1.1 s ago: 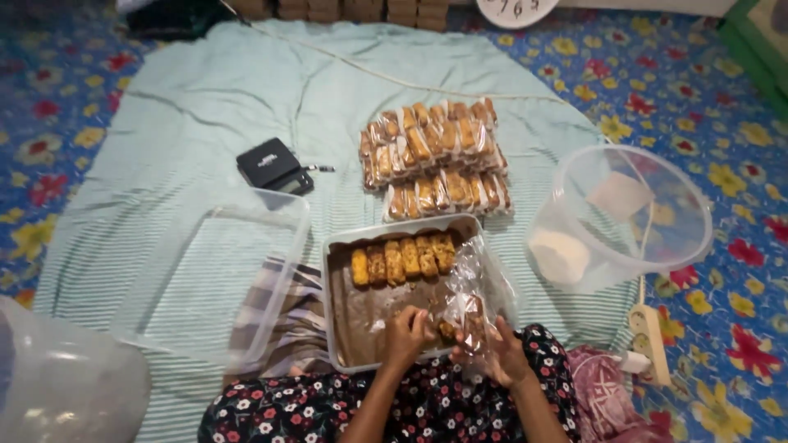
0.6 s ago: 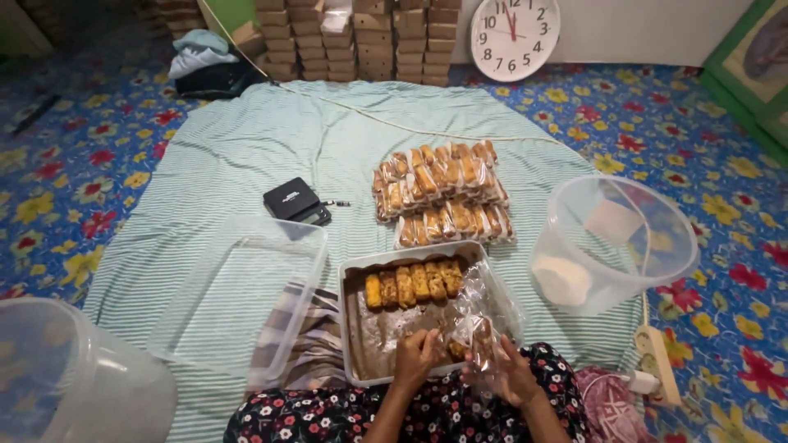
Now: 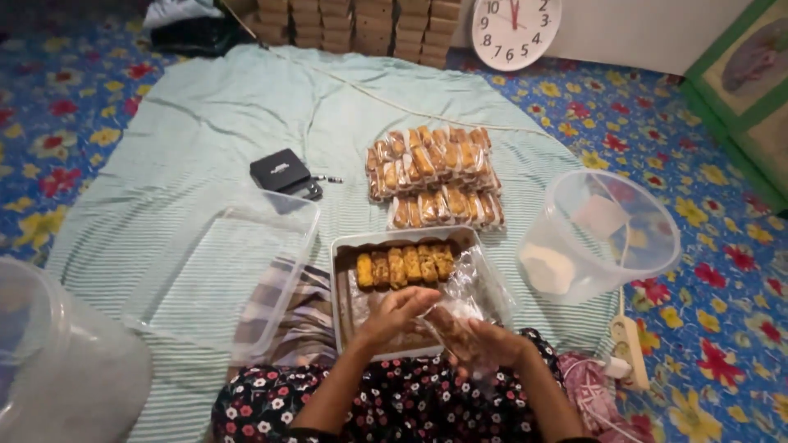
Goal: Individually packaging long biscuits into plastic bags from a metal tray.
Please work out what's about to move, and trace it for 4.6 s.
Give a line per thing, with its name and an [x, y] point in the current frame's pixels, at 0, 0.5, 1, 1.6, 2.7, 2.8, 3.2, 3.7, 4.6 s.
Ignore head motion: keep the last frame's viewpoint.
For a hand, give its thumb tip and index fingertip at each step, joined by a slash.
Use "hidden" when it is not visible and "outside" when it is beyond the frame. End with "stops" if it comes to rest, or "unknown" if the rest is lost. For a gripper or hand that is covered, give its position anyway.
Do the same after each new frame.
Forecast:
long biscuit in clear plastic bag: [453, 332] [443, 328] [443, 330] [433, 320] [438, 326] [438, 327] [440, 332] [430, 331] [437, 334]
left hand: [430, 299]/[441, 304] [419, 309]/[423, 305] [420, 307]/[420, 306] [415, 299]/[413, 307] [426, 321]/[421, 318] [427, 331]/[421, 320] [430, 337]/[432, 320] [419, 333]/[419, 320] [418, 305]/[414, 302]
right hand: [471, 324]/[441, 338] [445, 308]/[439, 331] [452, 315]/[438, 321] [446, 311]/[452, 321] [444, 315]/[460, 325] [444, 315]/[461, 324] [448, 320]/[464, 331] [477, 320]/[482, 336] [438, 310]/[425, 313]

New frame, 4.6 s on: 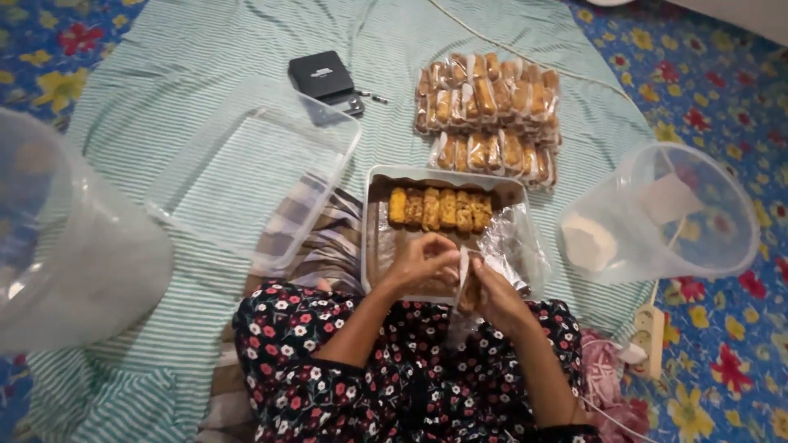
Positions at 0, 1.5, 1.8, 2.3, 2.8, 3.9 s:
long biscuit in clear plastic bag: [469, 288] [503, 250] [507, 249] [531, 255] [513, 261] [454, 258]
left hand: [458, 255]/[452, 251] [470, 273]/[469, 264] [469, 274]/[464, 268] [462, 258]/[458, 244] [469, 262]/[484, 287] [460, 276]/[455, 264]
right hand: [476, 264]/[460, 263] [527, 243]/[504, 233] [535, 248]/[512, 239] [560, 253]/[542, 246] [534, 258]/[534, 247] [511, 289]/[504, 275]

